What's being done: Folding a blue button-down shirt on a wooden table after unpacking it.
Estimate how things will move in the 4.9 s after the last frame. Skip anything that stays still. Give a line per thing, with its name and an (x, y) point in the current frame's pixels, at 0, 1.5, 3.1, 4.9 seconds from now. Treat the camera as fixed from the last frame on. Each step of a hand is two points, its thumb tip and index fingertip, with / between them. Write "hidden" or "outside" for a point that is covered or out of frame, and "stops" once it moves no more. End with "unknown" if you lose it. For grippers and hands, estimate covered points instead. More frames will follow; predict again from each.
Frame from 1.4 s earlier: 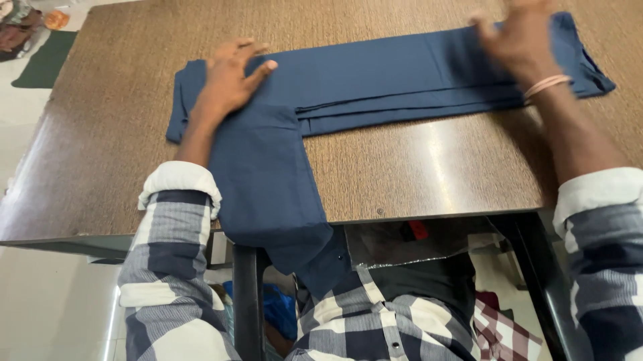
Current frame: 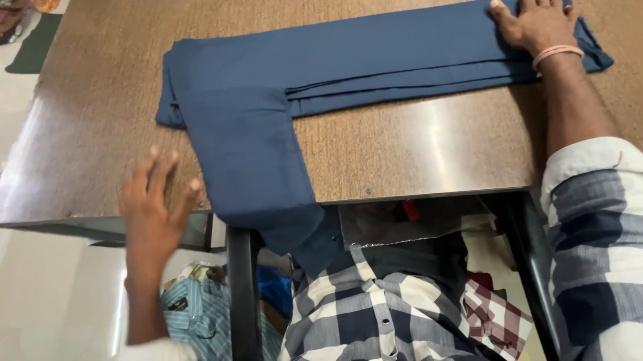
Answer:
blue button-down shirt: (367, 65) (377, 78) (405, 57) (404, 52)
left hand: (198, 184)/(178, 157) (343, 148)/(303, 51) (249, 69)/(251, 40) (227, 75)/(223, 48)
right hand: (493, 6)/outside (498, 15)/outside (415, 69)/(417, 29) (538, 11)/(540, 3)

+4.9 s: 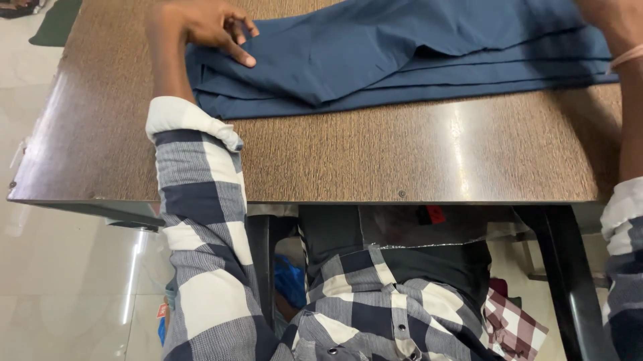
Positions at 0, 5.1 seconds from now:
blue button-down shirt: (427, 50) (389, 40)
right hand: (580, 15)/(582, 6) (388, 93)/(391, 58)

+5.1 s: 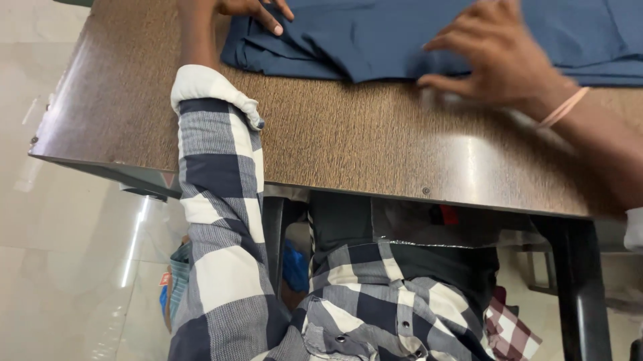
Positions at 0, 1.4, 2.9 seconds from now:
blue button-down shirt: (432, 28) (462, 25) (470, 42)
left hand: (281, 36)/(290, 16) (281, 36)/(289, 28) (345, 33)/(339, 12)
right hand: (426, 84)/(434, 46) (371, 77)/(373, 65) (419, 40)/(421, 12)

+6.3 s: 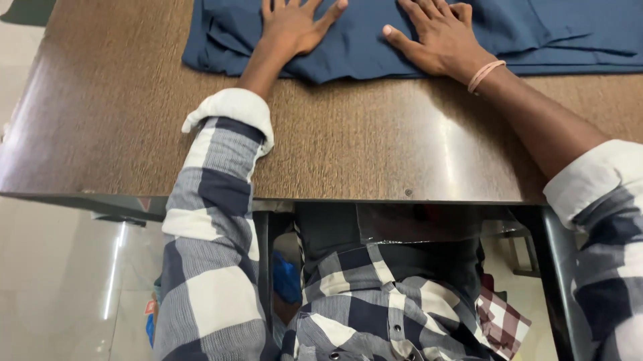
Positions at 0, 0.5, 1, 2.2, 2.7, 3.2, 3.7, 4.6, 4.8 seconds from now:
blue button-down shirt: (422, 28) (421, 30) (420, 37) (423, 37) (423, 38) (424, 36) (416, 37) stops
right hand: (391, 36)/outside outside (563, 18)/(569, 20) (537, 12)/outside (490, 19)/outside (459, 51)/(464, 11) (456, 54)/(460, 13) stops

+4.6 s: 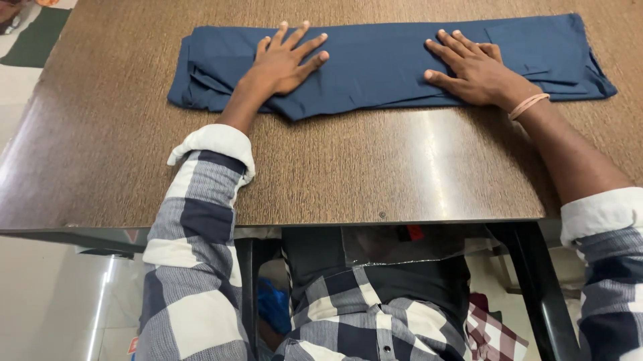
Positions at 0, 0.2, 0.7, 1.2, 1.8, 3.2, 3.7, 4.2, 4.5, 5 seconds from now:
blue button-down shirt: (390, 65) (392, 65) (394, 65) (390, 66) (390, 68) (367, 69) (366, 67) (362, 65) stops
left hand: (325, 60)/(324, 36) (311, 55)/(306, 29) (290, 48)/(279, 24) (288, 50)/(274, 26) (288, 51)/(274, 28) (356, 80)/(361, 29) (375, 64)/(389, 60) (354, 95)/(379, 55) (386, 91)/(380, 66) (382, 68)/(370, 63)
right hand: (430, 78)/(431, 41) (431, 77)/(431, 41) (471, 49)/(472, 25) (523, 46)/(583, 20) (531, 52)/(580, 56) (482, 19)/(481, 20) (469, 30)/(473, 26) (455, 44)/(475, 31) (430, 77)/(443, 33) (434, 50)/(450, 44)

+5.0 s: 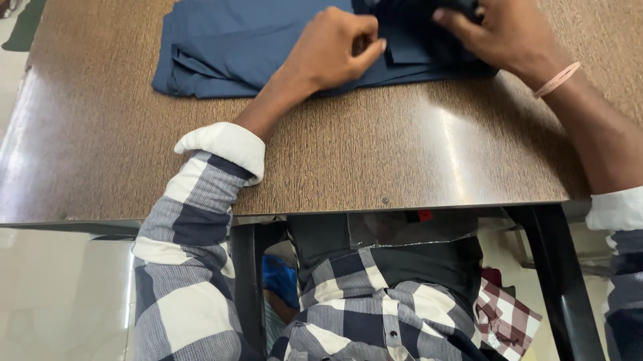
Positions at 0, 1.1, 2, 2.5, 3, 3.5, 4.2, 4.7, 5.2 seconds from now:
blue button-down shirt: (362, 42) (355, 50) (350, 46) (346, 45) (340, 48) (339, 42) (354, 40) (379, 41) (385, 50)
left hand: (384, 45)/(371, 40) (384, 42)/(385, 3) (339, 26)/(352, 15) (339, 17)/(358, 3) (377, 40)/(383, 1) (371, 84)/(385, 40) (376, 88)/(388, 57) (378, 127)/(398, 87) (382, 80)/(389, 36)
right hand: (442, 22)/(459, 14) (417, 47)/(437, 44) (420, 57)/(421, 16) (421, 59)/(422, 19) (423, 54)/(421, 21) (460, 14)/(451, 2) (422, 66)/(428, 56) (406, 98)/(398, 50) (425, 64)/(421, 22)

